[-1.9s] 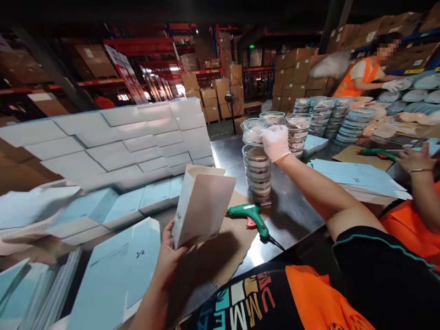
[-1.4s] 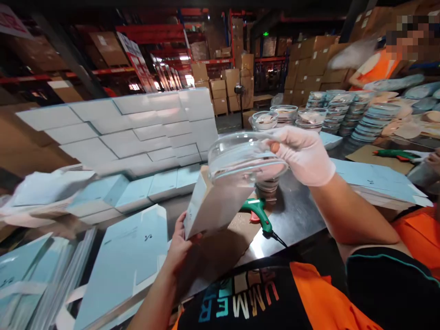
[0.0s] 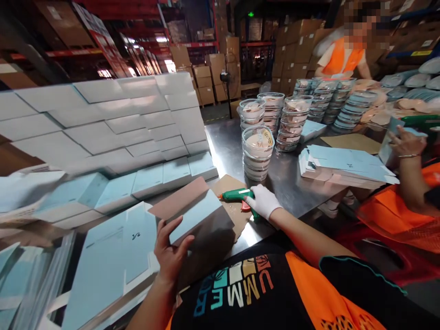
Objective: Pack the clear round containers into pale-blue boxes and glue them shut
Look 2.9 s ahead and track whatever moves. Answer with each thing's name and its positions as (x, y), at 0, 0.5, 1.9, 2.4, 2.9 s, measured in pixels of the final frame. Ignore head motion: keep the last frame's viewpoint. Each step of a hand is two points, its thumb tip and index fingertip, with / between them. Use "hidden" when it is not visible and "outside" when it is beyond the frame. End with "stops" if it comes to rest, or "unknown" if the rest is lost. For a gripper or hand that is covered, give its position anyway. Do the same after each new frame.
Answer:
green hot glue gun: (241, 196) (248, 180) (245, 187) (232, 192) (232, 192)
pale-blue box: (198, 225) hidden (206, 220) (210, 223) (209, 226)
right hand: (245, 200)/(248, 195) (252, 201)/(252, 186) (242, 197)/(246, 203) (236, 190)/(236, 190) unknown

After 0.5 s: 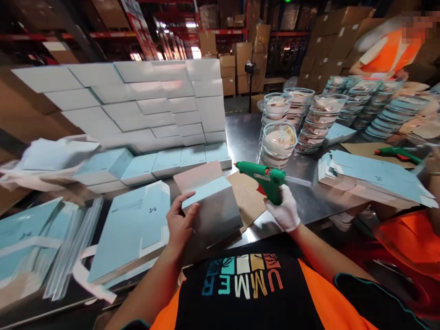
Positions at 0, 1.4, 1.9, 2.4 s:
green hot glue gun: (265, 177) (264, 182) (251, 185) (251, 185)
right hand: (263, 198)/(265, 184) (255, 193)/(257, 199) (250, 185)/(248, 185) unknown

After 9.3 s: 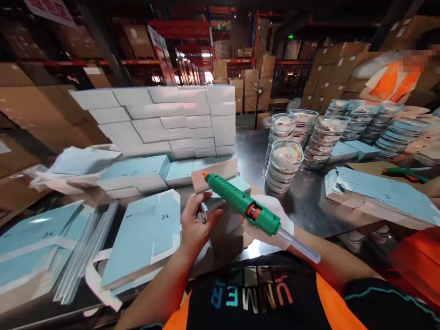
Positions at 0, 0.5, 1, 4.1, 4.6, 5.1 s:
green hot glue gun: (242, 203) (269, 184) (265, 206) (269, 205) (269, 205) (258, 203)
pale-blue box: hidden hidden hidden (237, 213) (231, 222) (229, 224)
clear round container: (287, 153) (287, 153) (287, 153) (238, 202) (236, 211) hidden
right hand: (241, 217)/(250, 220) (256, 196)/(261, 201) (266, 193)/(267, 201) (262, 215)/(261, 186) (249, 220)/(241, 200) (258, 204)/(260, 200)

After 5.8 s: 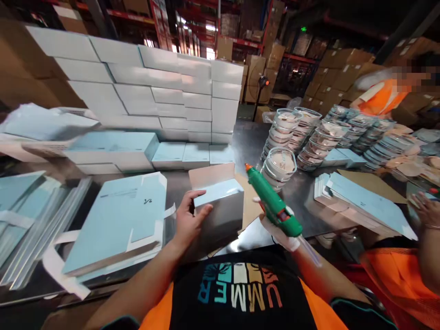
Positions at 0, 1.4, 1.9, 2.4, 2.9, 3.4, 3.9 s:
green hot glue gun: (273, 202) (255, 198) stops
pale-blue box: (219, 204) (226, 210) (211, 211) (208, 214) (230, 192) (196, 167) (165, 145)
left hand: (210, 201)/(204, 193) (214, 207)/(209, 197) (206, 215)/(196, 205) (208, 220)/(212, 208) (214, 209)/(214, 203) unknown
right hand: (259, 215)/(259, 210) (239, 190)/(235, 184) (230, 214)/(234, 203) (230, 215)/(224, 206) (249, 184)/(257, 174) (225, 219)/(224, 209) (227, 218)/(223, 212)

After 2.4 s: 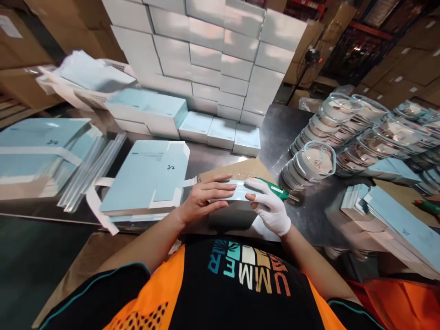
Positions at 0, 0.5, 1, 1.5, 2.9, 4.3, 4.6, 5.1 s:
green hot glue gun: (275, 190) (275, 190) (275, 190) (275, 190) (275, 190) (300, 197) (267, 196) (282, 186)
pale-blue box: (232, 201) (255, 181) (224, 147) (197, 116) stops
pale-blue box: hidden hidden hidden hidden (263, 184) (237, 189) (248, 193) (244, 196)
left hand: (228, 204)/(235, 193) (235, 194)/(233, 187) unknown
right hand: (250, 205)/(245, 193) (276, 177)/(286, 169) (240, 206)/(240, 195) (242, 204)/(238, 197) (282, 185)/(281, 167) (290, 202)/(287, 192) (264, 207)/(267, 212) (276, 180)/(271, 190)

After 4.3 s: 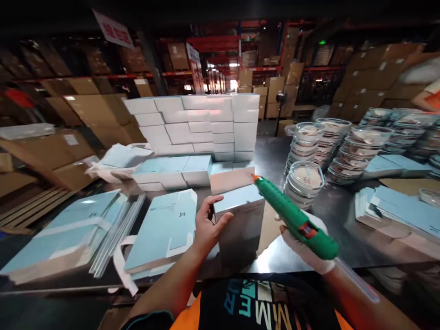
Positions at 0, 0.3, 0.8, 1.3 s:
green hot glue gun: (296, 218) (265, 222) (285, 212) (291, 247)
pale-blue box: (239, 220) (249, 222) (246, 226) (253, 227)
left hand: (233, 209)/(224, 197) (248, 221)/(236, 207) (233, 209)/(225, 199) (243, 216)/(236, 204)
right hand: (288, 225)/(285, 217) (264, 233)/(268, 237) (278, 207)/(277, 219) (272, 198)/(266, 187)

